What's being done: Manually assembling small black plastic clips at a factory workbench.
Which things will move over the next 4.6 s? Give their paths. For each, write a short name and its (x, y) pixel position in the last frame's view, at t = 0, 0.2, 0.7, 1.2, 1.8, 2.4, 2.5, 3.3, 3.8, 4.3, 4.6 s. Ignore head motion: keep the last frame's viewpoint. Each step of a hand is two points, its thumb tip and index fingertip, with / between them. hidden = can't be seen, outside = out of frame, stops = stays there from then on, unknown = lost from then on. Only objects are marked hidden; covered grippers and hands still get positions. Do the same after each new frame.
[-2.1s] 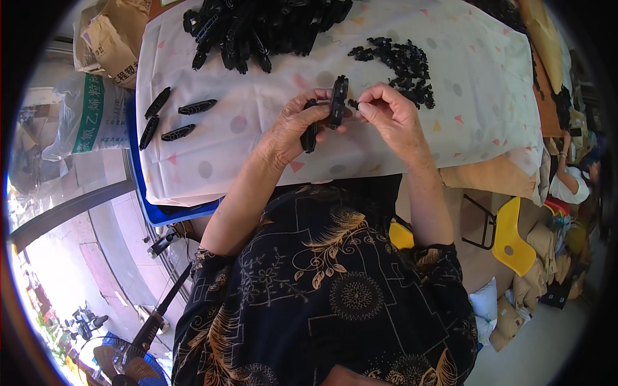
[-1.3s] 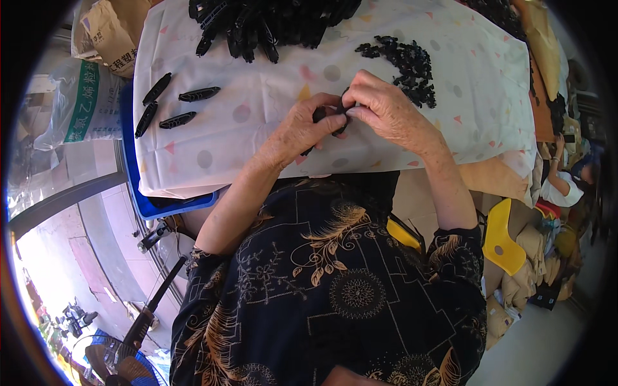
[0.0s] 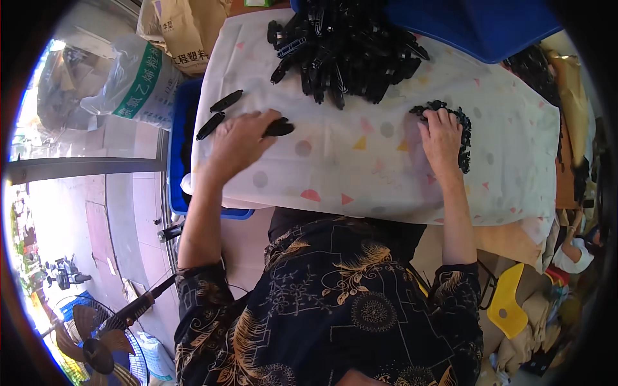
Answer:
long black plastic clip: hidden hidden hidden (309, 70) (376, 139) (372, 156) (371, 157) (387, 159) (365, 163) (278, 140) (278, 140)
small black plastic insert: hidden hidden hidden (427, 128) (388, 134) hidden hidden hidden hidden hidden hidden
left hand: (278, 136)/(282, 116) (280, 87)/(279, 68) (286, 61)/(291, 43) (297, 72)/(301, 56) (368, 151)/(374, 127) (364, 166)/(375, 144) (364, 168)/(376, 147) (383, 182)/(384, 140) (363, 170)/(369, 147) (314, 66)/(314, 53) (327, 56)/(328, 40)
right hand: (422, 126)/(426, 115) (425, 123)/(427, 115) (432, 126)/(431, 119) (431, 134)/(431, 123) (392, 140)/(392, 136) (385, 163)/(383, 157) (382, 163)/(380, 153) (382, 168)/(380, 154) (433, 166)/(435, 156) (449, 153)/(452, 150) (442, 146)/(444, 143)

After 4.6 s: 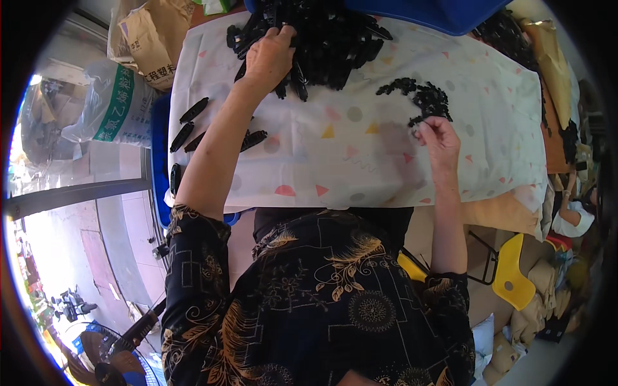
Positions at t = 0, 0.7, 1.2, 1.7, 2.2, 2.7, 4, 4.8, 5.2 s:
long black plastic clip: (289, 37) (363, 126) (363, 125) (371, 131) (379, 153) (287, 161) stops
small black plastic insert: (415, 122) (373, 128) hidden hidden hidden hidden hidden hidden hidden
small black plastic insert: hidden (422, 136) (422, 136) (422, 136) (422, 136) (419, 137) (394, 145) hidden hidden
left hand: (293, 50)/(292, 34) (356, 126)/(358, 108) (360, 133)/(360, 108) (372, 153)/(369, 113) (372, 167)/(383, 135) (240, 76)/(237, 64) (376, 150)/(377, 127) (375, 159)/(377, 130) (383, 175)/(383, 136)
right hand: (422, 125)/(424, 122) (381, 132)/(382, 130) (372, 132)/(371, 131) (375, 138)/(376, 129) (377, 160)/(378, 149) (424, 144)/(427, 137) (396, 154)/(401, 153) (389, 163)/(395, 155) (382, 164)/(385, 146)

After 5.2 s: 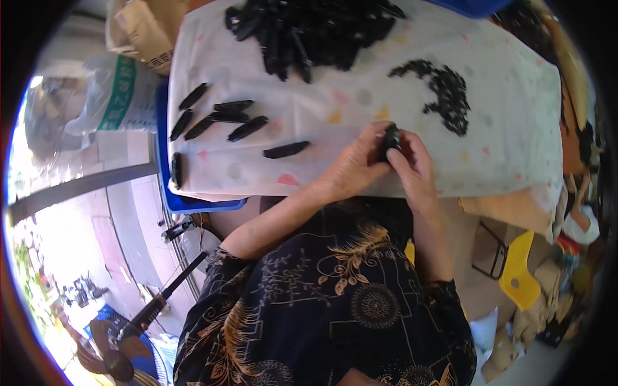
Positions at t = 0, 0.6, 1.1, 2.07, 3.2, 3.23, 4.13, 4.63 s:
long black plastic clip: (389, 143) (313, 129) (232, 119) stops
long black plastic clip: hidden hidden (242, 17) (336, 86) (374, 147) (374, 150) (374, 138) (358, 133)
left hand: (389, 165)/(391, 123) (308, 142)/(315, 109) (251, 36)/(248, 20) (327, 89)/(329, 81) (363, 137)/(376, 135) (363, 138)/(377, 137) (370, 156)/(377, 140) (353, 154)/(353, 114)
right hand: (388, 154)/(392, 134) (349, 141)/(350, 125) (435, 119)/(435, 111) (400, 83)/(390, 73) (395, 130)/(390, 127) (394, 133)/(389, 130) (387, 138)/(394, 119) (351, 144)/(350, 130)

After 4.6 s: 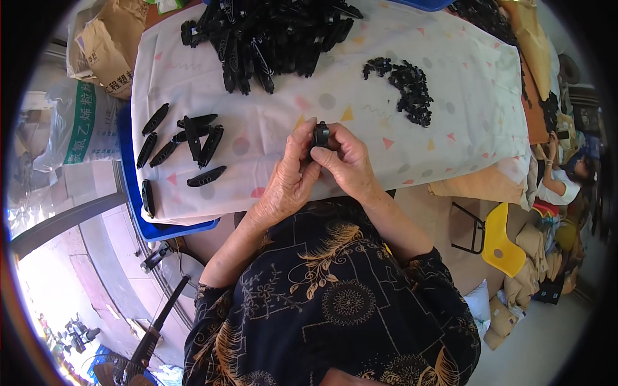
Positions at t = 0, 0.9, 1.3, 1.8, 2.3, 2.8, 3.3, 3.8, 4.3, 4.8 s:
long black plastic clip: (320, 138) (244, 171) stops
long black plastic clip: hidden hidden (212, 43) (261, 84) (306, 106) (307, 107) (311, 119) stops
small black plastic insert: hidden hidden (372, 92) (357, 99) hidden hidden hidden hidden hidden hidden
left hand: (316, 160)/(312, 120) (218, 54)/(212, 43) (208, 47)/(208, 34) (253, 88)/(264, 76) (302, 112)/(306, 90) (310, 118)/(313, 94) (323, 138)/(310, 100) (330, 143)/(312, 99) stops
right hand: (313, 151)/(311, 136) (367, 75)/(372, 73) (382, 97)/(378, 88) (361, 108)/(357, 103) (322, 106)/(318, 106) (323, 110)/(321, 108) (325, 121)/(325, 123) (333, 119)/(319, 117) (331, 117)/(327, 124) (331, 116)/(327, 124)

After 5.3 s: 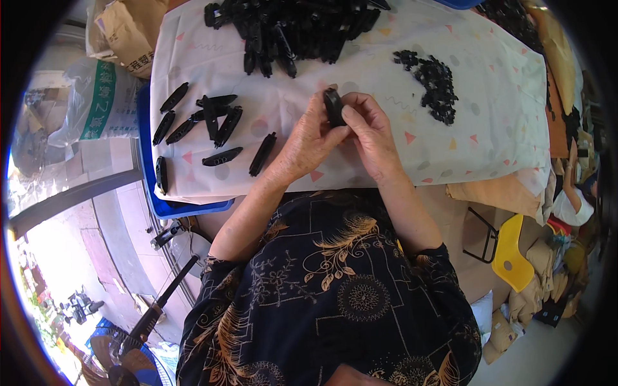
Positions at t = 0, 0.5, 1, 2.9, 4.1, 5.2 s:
long black plastic clip: (333, 108) (342, 122) (318, 122) hidden hidden hidden
left hand: (347, 130)/(333, 87) (353, 142)/(344, 93) (323, 134)/(320, 110) (233, 9)/(231, 6) (268, 91)/(262, 76) (308, 130)/(305, 113)
right hand: (348, 109)/(345, 103) (346, 127)/(346, 109) (348, 125)/(344, 114) (401, 67)/(404, 56) (412, 78)/(414, 75) (385, 143)/(389, 132)

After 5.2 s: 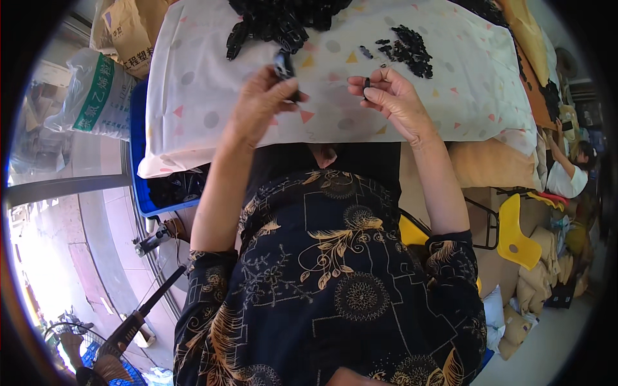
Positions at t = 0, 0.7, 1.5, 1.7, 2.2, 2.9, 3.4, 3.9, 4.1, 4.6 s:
long black plastic clip: (287, 75) (315, 98) (333, 119) (335, 111) (338, 119) (266, 57) (310, 119) (315, 132) (315, 135) (320, 113)
long black plastic clip: hidden (284, 62) (284, 62) (284, 62) (284, 62) (280, 55) (328, 81) (333, 91) stops
small black plastic insert: (367, 86) (336, 94) hidden hidden hidden hidden hidden hidden hidden hidden
small black plastic insert: hidden (390, 71) (390, 71) (390, 71) (390, 71) (389, 59) (377, 75) (341, 89) hidden hidden
left hand: (294, 80)/(291, 72) (328, 120)/(314, 89) (341, 137)/(332, 106) (342, 130)/(329, 94) (341, 135)/(338, 103) (274, 63)/(270, 50) (318, 77)/(325, 79) (327, 90)/(328, 89) (334, 97)/(331, 91) (341, 111)/(327, 74)
right hand: (368, 90)/(370, 81) (341, 100)/(341, 99) (342, 125)/(338, 109) (336, 121)/(329, 105) (335, 130)/(329, 119) (392, 64)/(392, 60) (384, 78)/(379, 74) (348, 90)/(344, 87) (346, 92)/(343, 86) (334, 97)/(328, 86)

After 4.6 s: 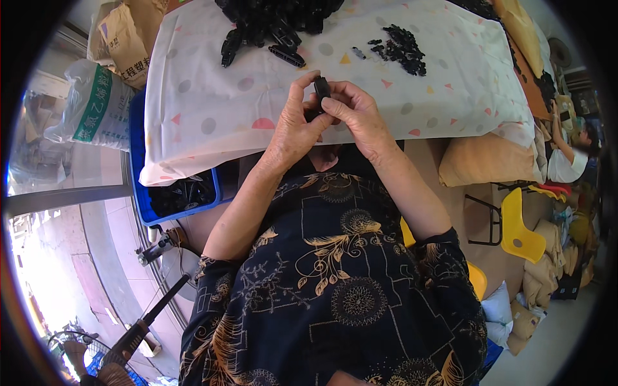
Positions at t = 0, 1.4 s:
long black plastic clip: (311, 116) (171, 107)
long black plastic clip: (322, 94) (203, 86)
long black plastic clip: (287, 56) (295, 68)
small black plastic insert: (358, 53) (312, 69)
left hand: (334, 112)/(317, 77) (300, 80)/(289, 61)
right hand: (325, 100)/(319, 89) (318, 69)/(315, 69)

